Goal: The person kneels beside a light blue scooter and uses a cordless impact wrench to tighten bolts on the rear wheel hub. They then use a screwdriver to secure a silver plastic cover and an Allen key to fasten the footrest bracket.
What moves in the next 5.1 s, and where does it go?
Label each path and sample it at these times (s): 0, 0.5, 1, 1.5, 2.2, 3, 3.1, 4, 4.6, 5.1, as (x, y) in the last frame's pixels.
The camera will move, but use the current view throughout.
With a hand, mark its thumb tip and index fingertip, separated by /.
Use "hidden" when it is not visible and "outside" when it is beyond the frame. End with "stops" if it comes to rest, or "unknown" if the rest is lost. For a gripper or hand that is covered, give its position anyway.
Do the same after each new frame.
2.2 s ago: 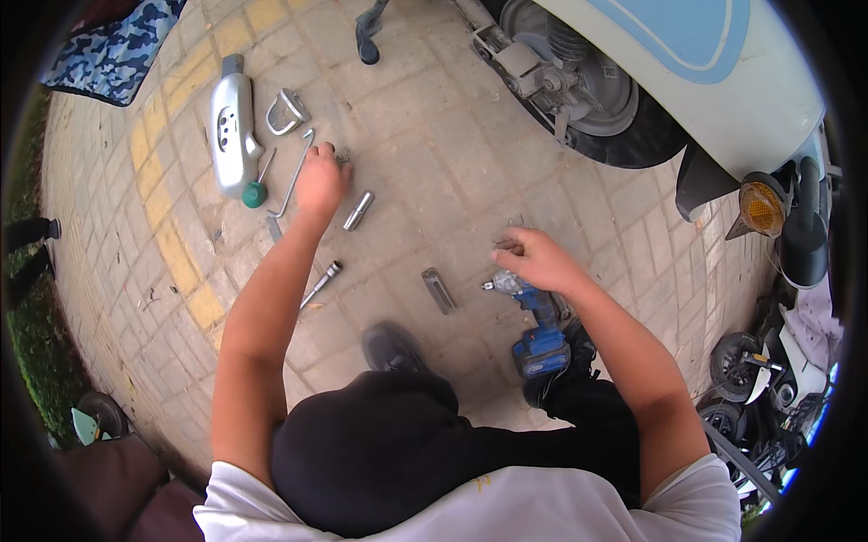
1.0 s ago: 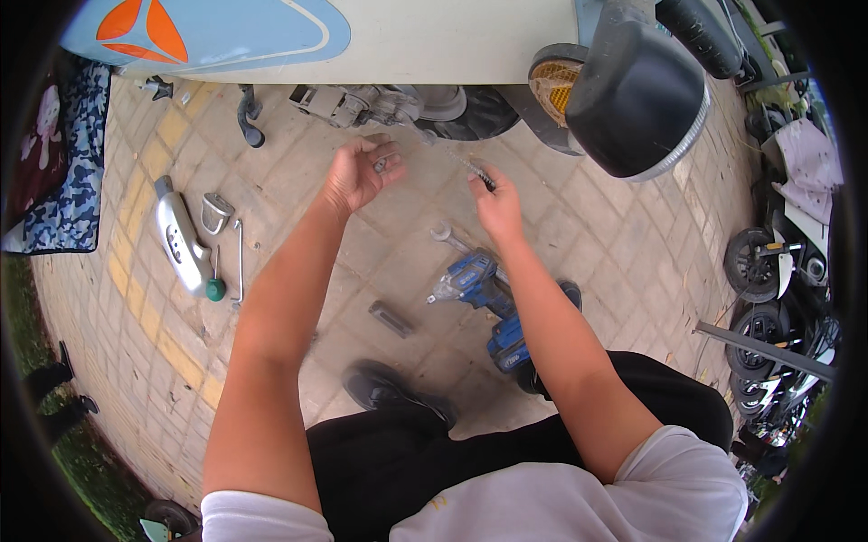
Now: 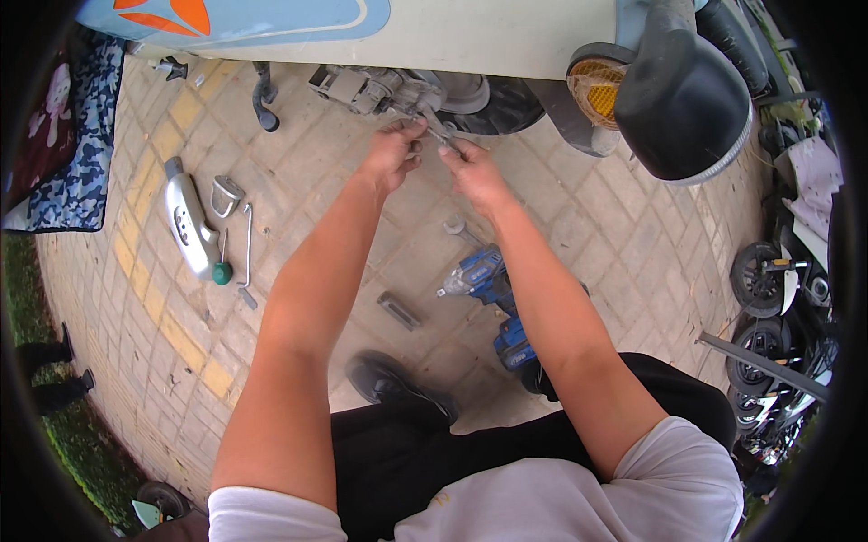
small silver barrel pin: (382, 146) (374, 142) (421, 166) (439, 153) (450, 133) (449, 131) (449, 131) (450, 131) hidden hidden
left hand: (420, 121)/(419, 124) (354, 117)/(378, 111) (394, 132)/(423, 126) (421, 143)/(429, 143) (445, 138)/(448, 141) (440, 136)/(444, 142) (440, 136)/(444, 142) (438, 137)/(439, 142) (424, 122)/(434, 125) (416, 124)/(425, 114)
right hand: (441, 150)/(441, 153) (442, 188)/(442, 183) (417, 174)/(421, 157) (442, 151)/(442, 148) (455, 145)/(462, 128) (445, 147)/(456, 123) (446, 146)/(457, 122) (444, 145)/(457, 121) (438, 139)/(453, 123) (448, 144)/(461, 130)

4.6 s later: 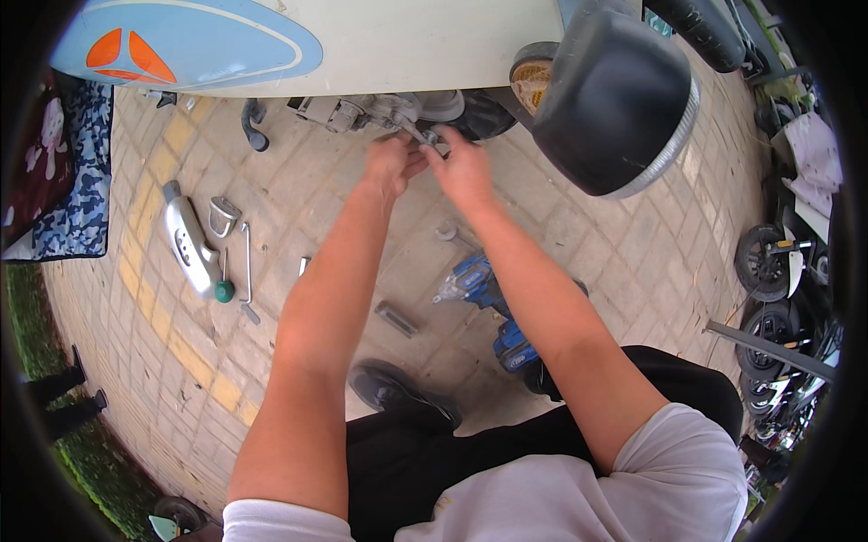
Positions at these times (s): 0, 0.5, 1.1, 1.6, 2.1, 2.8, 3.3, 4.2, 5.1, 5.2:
small metal nut: hidden hidden hidden hidden hidden (274, 236) (424, 192) hidden hidden hidden
left hand: (408, 132)/(419, 133) (401, 134)/(410, 123) (402, 133)/(413, 128) (403, 133)/(411, 130) (404, 142)/(416, 145) (288, 237)/(284, 232) (422, 185)/(419, 178) (414, 152)/(399, 155) (422, 149)/(404, 152) (423, 149)/(404, 152)
right hand: (422, 148)/(437, 131) (432, 152)/(444, 137) (436, 156)/(448, 143) (431, 155)/(442, 138) (419, 146)/(430, 133) (380, 231)/(384, 231) (429, 181)/(421, 187) (442, 149)/(443, 143) (445, 137)/(444, 143) (448, 136)/(445, 143)

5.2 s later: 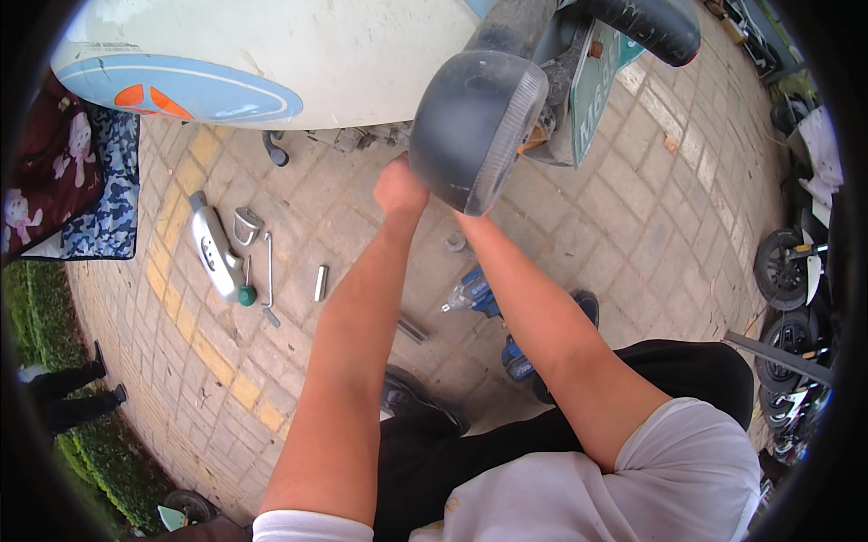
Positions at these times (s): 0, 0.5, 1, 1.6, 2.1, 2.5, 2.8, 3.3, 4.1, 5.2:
blue cordless impact wrench: (483, 302) (483, 302) (484, 322) (416, 333) (393, 327) (482, 295) (529, 259) (542, 235) (537, 234) (532, 235)
shiny silver deep socket: (321, 282) (321, 282) (321, 282) (348, 265) (350, 260) (421, 247) (484, 188) (480, 175) (479, 175) (473, 173)
left hand: (433, 163)/(416, 166) (436, 174)/(417, 169) (323, 334)/(309, 327) (342, 255)/(347, 256) (335, 246)/(346, 252) (400, 222)/(415, 249) (398, 174)/(411, 178) (409, 161)/(419, 147) (410, 158)/(423, 148) (403, 154)/(429, 146)
right hand: (453, 151)/(452, 157) (459, 183)/(468, 204) (511, 296)/(511, 291) (450, 328)/(450, 316) (444, 311)/(439, 287) (520, 286)/(504, 257) (521, 251)/(511, 234) (515, 239)/(502, 223) (509, 237)/(501, 225) (503, 236)/(497, 223)

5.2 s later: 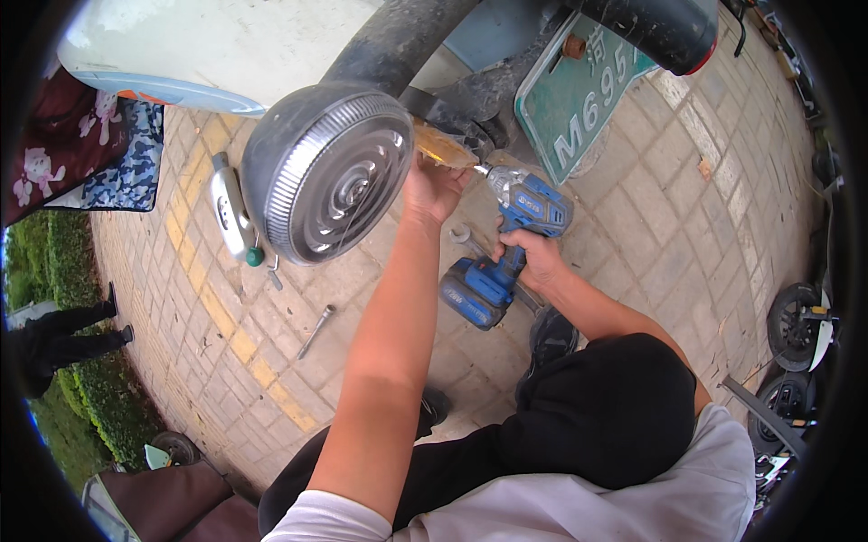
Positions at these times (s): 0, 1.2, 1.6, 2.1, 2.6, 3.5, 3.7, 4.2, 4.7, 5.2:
left hand: (416, 139)/(445, 133) (400, 133)/(437, 125) (409, 142)/(447, 143) (405, 137)/(439, 135) (415, 134)/(443, 127) (416, 121)/(450, 111) (424, 119)/(452, 110) (411, 120)/(448, 116) stops
right hand: (505, 236)/(501, 222) (498, 234)/(494, 220) (496, 233)/(492, 220) (495, 232)/(490, 220) (495, 232)/(490, 222) (491, 224)/(495, 218) stops

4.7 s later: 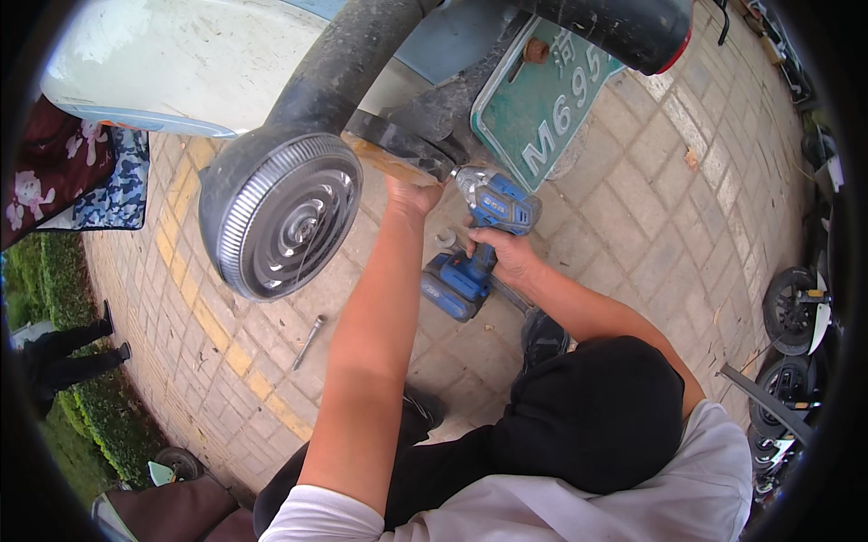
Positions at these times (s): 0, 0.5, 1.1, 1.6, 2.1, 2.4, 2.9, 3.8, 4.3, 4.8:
blue cordless impact wrench: (480, 245) (481, 245) (480, 245) (480, 245) (480, 250) (479, 248) (479, 246) (486, 254) (514, 300) (515, 304)
shiny silver deep socket: (453, 172) hidden hidden hidden hidden hidden hidden (454, 173) (490, 222) (491, 226)
left hand: (391, 128)/(428, 120) (390, 130)/(425, 121) (389, 125)/(425, 115) (390, 126)/(425, 115) (394, 135)/(430, 127) (386, 127)/(419, 118) (376, 136)/(425, 126) (400, 154)/(444, 150) (418, 160)/(426, 152) (418, 154)/(426, 147)
right hand: (471, 232)/(470, 215) (472, 230)/(471, 219) (472, 230)/(471, 219) (472, 231)/(470, 219) (473, 232)/(471, 221) (472, 236)/(470, 218) (472, 232)/(471, 224) (481, 239)/(479, 228) (517, 285)/(512, 287) (524, 231)/(516, 235)

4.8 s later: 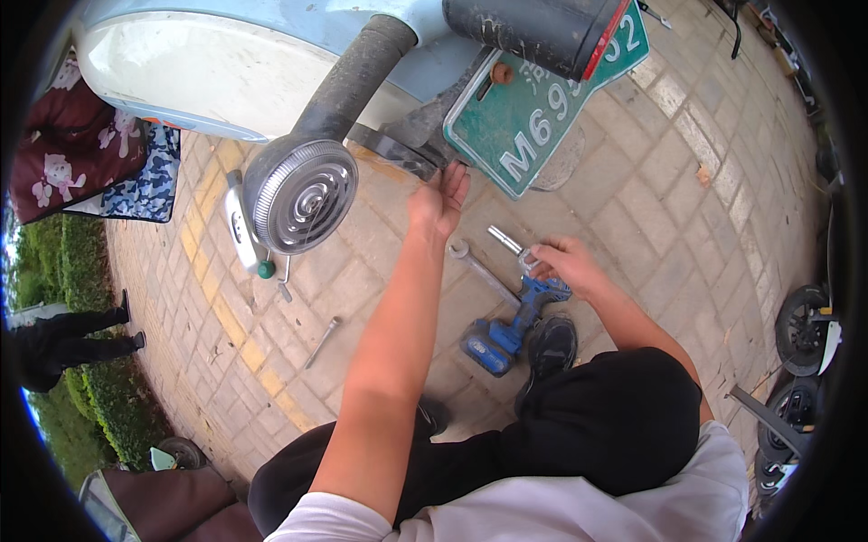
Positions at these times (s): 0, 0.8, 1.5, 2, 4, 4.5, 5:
maroon bunny-print scooter quilt with camouflage lining: (84, 149) (84, 149) (103, 43) (86, 31) (118, 102) stops
left hand: (436, 167)/(444, 162) (140, 192)/(141, 191) unknown
right hand: (534, 244)/(527, 248) (573, 180)/(559, 173) (713, 189)/(720, 174) unknown

